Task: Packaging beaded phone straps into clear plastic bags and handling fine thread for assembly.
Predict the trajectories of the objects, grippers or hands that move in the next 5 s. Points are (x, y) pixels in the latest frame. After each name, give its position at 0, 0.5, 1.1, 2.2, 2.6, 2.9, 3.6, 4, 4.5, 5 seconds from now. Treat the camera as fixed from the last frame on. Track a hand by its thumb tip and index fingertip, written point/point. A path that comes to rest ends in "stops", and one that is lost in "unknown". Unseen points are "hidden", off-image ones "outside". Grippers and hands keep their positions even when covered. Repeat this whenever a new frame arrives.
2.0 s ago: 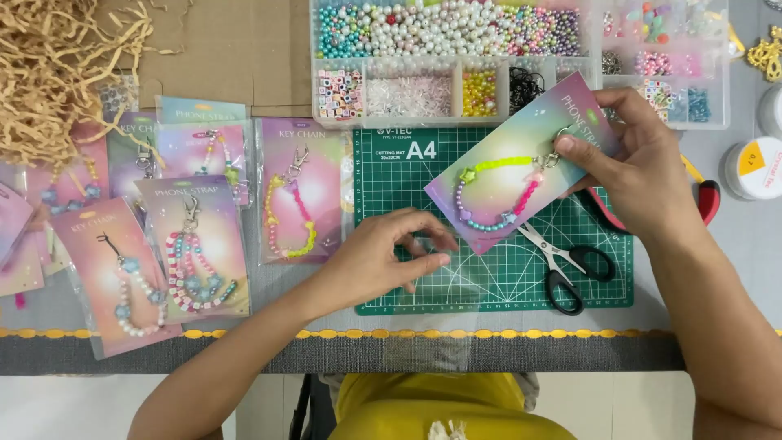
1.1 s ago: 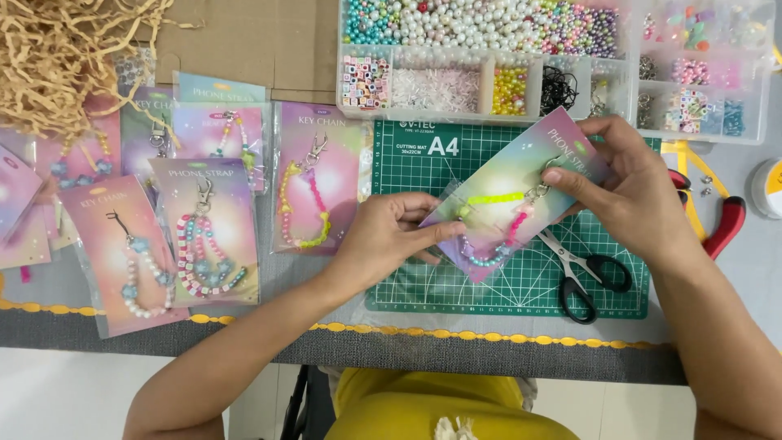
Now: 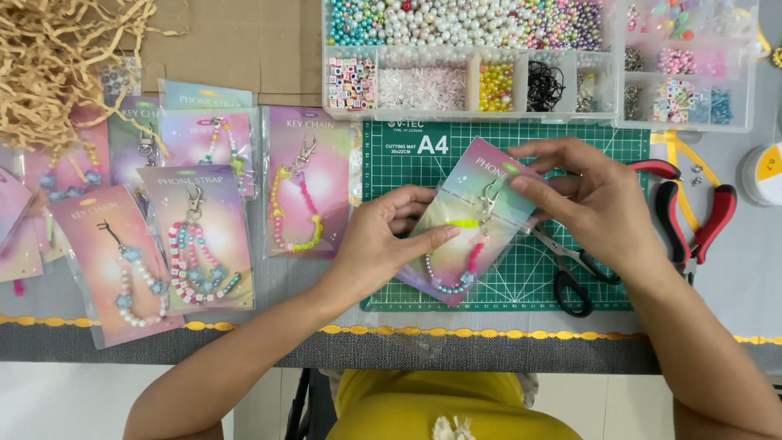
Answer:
phone strap card with neon yellow, pink and blue beads: (470, 222) (455, 239) (439, 268) (432, 274) (444, 258) (470, 233) (431, 174) outside (215, 18) (219, 29)
clear plastic bag: (450, 251) (447, 249) (439, 265) (435, 264) (447, 248) (474, 223) (432, 167) outside (213, 5) (218, 20)
left hand: (453, 236)/(448, 204) (450, 228)/(448, 204) (449, 224)/(446, 214) (446, 214)/(456, 213) (441, 217)/(447, 203) (448, 282)/(439, 221) (350, 311)/(314, 228) (347, 343)/(336, 339) (342, 324)/(336, 306) (318, 330)/(321, 306)
right hand: (522, 188)/(516, 156) (491, 221)/(505, 164) (493, 213)/(493, 206) (491, 233)/(487, 186) (498, 204)/(486, 197) (533, 179)/(533, 173) (502, 57)/(492, 67) outside outside outside

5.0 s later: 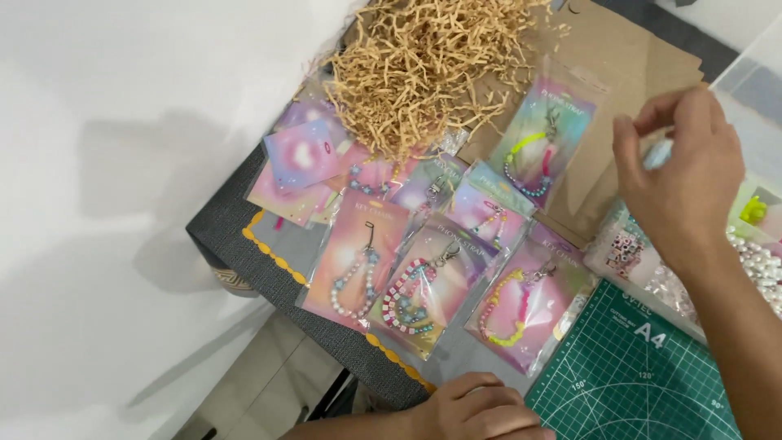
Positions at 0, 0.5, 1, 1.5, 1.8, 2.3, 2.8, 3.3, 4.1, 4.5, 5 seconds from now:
left hand: outside/(555, 426) (537, 429)/(551, 425) (554, 398)/(557, 397) (436, 329)/(450, 287) (403, 281)/(416, 256) (491, 343)/(503, 318) (475, 309)/(493, 289) (530, 300)/(540, 288) (412, 281)/(425, 263) (539, 394)/(559, 379) outside
right hand: (628, 120)/(645, 126) (647, 352)/(645, 350) outside outside outside outside outside outside outside outside outside

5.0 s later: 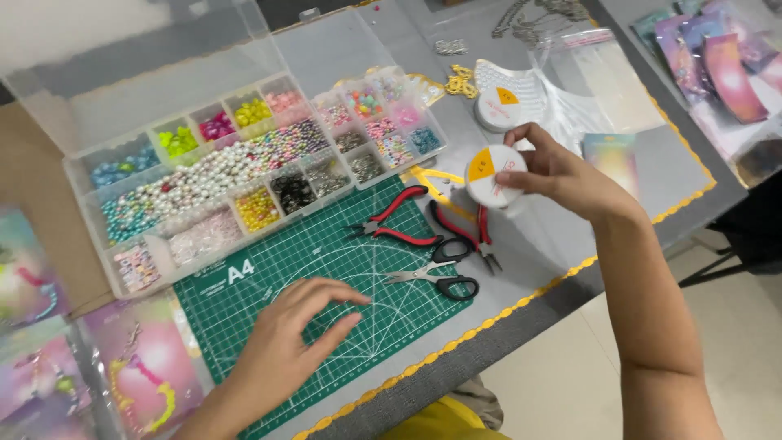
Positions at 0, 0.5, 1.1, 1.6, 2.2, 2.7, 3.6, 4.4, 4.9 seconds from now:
white Crystal Tec thread spool: (496, 176) (339, 301) (314, 319) (324, 341) (310, 327) (313, 334) (303, 325) (260, 336) (284, 347)
fine clear thread: hidden hidden hidden hidden hidden hidden (330, 344) (355, 312) (433, 276)
left hand: (356, 321)/(368, 304) (316, 316)/(315, 280) (283, 336)/(305, 301) (290, 354)/(309, 317) (281, 344)/(304, 310) (283, 349)/(306, 316) (275, 348)/(294, 318) (257, 342)/(259, 303) (286, 357)/(284, 340)
right hand: (502, 176)/(507, 151) (346, 285)/(324, 253) (322, 403)/(324, 405) (392, 315)/(395, 315) (351, 364)/(348, 355) (291, 362)/(283, 325) (331, 352)/(333, 338) (431, 280)/(430, 291) (574, 210)/(570, 214)

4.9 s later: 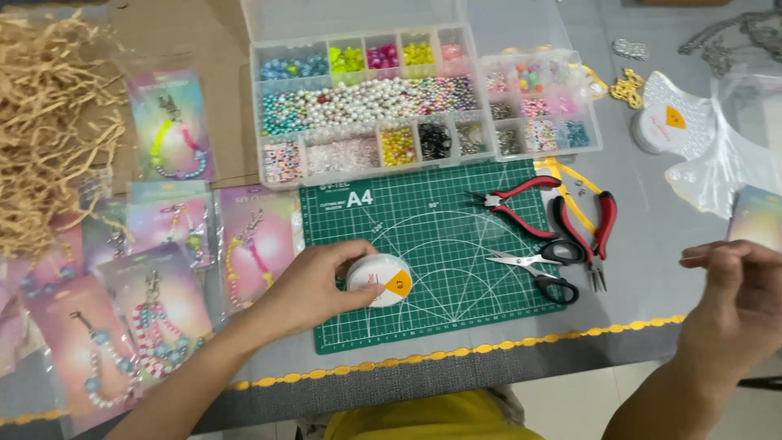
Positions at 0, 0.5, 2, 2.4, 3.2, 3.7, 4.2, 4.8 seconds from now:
black-handled scissors: (540, 266) (540, 266) (540, 266) (540, 266) (543, 309) (599, 357) (503, 348) (547, 385)
white Crystal Tec thread spool: (380, 281) (650, 212) (671, 231) stops
fine clear thread: (550, 266) hidden hidden (447, 296) hidden hidden hidden hidden
left hand: (385, 290)/(385, 274) (650, 189)/(654, 203) (315, 285)/(310, 280) (312, 281)/(312, 275) (303, 284)/(306, 272) (295, 292)/(296, 286) stops
right hand: (727, 253)/(720, 256) outside (662, 246)/(660, 231) (605, 302)/(595, 295) (571, 341)/(547, 294) (619, 368)/(569, 359) (515, 355)/(498, 322) (543, 395)/(515, 373)

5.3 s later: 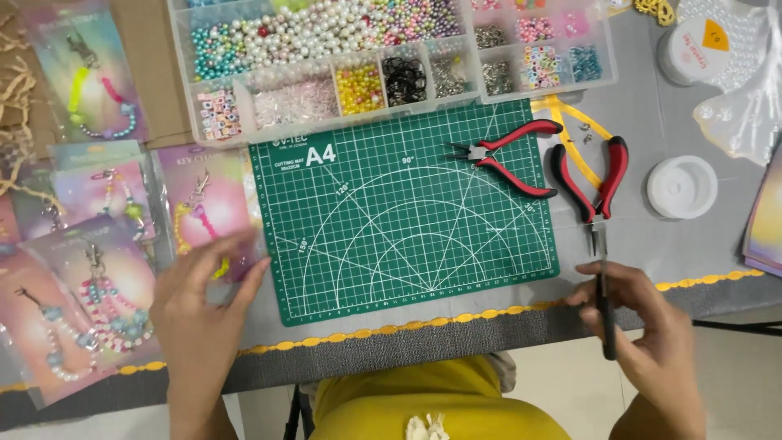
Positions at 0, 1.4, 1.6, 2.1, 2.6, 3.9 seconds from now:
black-handled scissors: (604, 293) (625, 288) (622, 292) (602, 280) (585, 301) (570, 294)
left hand: (258, 261)/(241, 236) (495, 233)/(492, 205) (489, 211)/(493, 214) (497, 213)/(496, 221) (525, 236)/(531, 223) (533, 246)/(528, 244)
right hand: (585, 311)/(587, 274) (612, 303)/(602, 271) (608, 307)/(598, 274) (586, 294)/(581, 265) (587, 311)/(556, 301) (571, 304)/(550, 303)

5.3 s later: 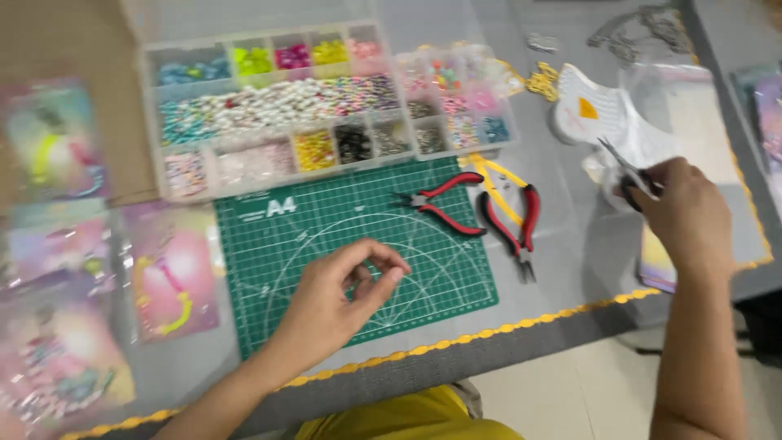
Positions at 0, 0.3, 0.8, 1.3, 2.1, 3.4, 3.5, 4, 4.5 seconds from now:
black-handled scissors: (635, 178) (616, 189) (616, 189) (616, 189) hidden hidden hidden hidden hidden
fine clear thread: (407, 270) (384, 300) (361, 346) (372, 348) (346, 329) (332, 321) stops
left hand: (398, 276)/(405, 276) (374, 309)/(380, 305) (349, 357)/(356, 348) (349, 372)/(371, 347) (330, 335)/(321, 333) (321, 322)/(315, 323) stops
right hand: (629, 191)/(655, 177) (589, 196)/(595, 189) (371, 347)/(377, 333) (380, 333)/(383, 328) (368, 327)/(366, 324) (350, 328)/(347, 315) stops

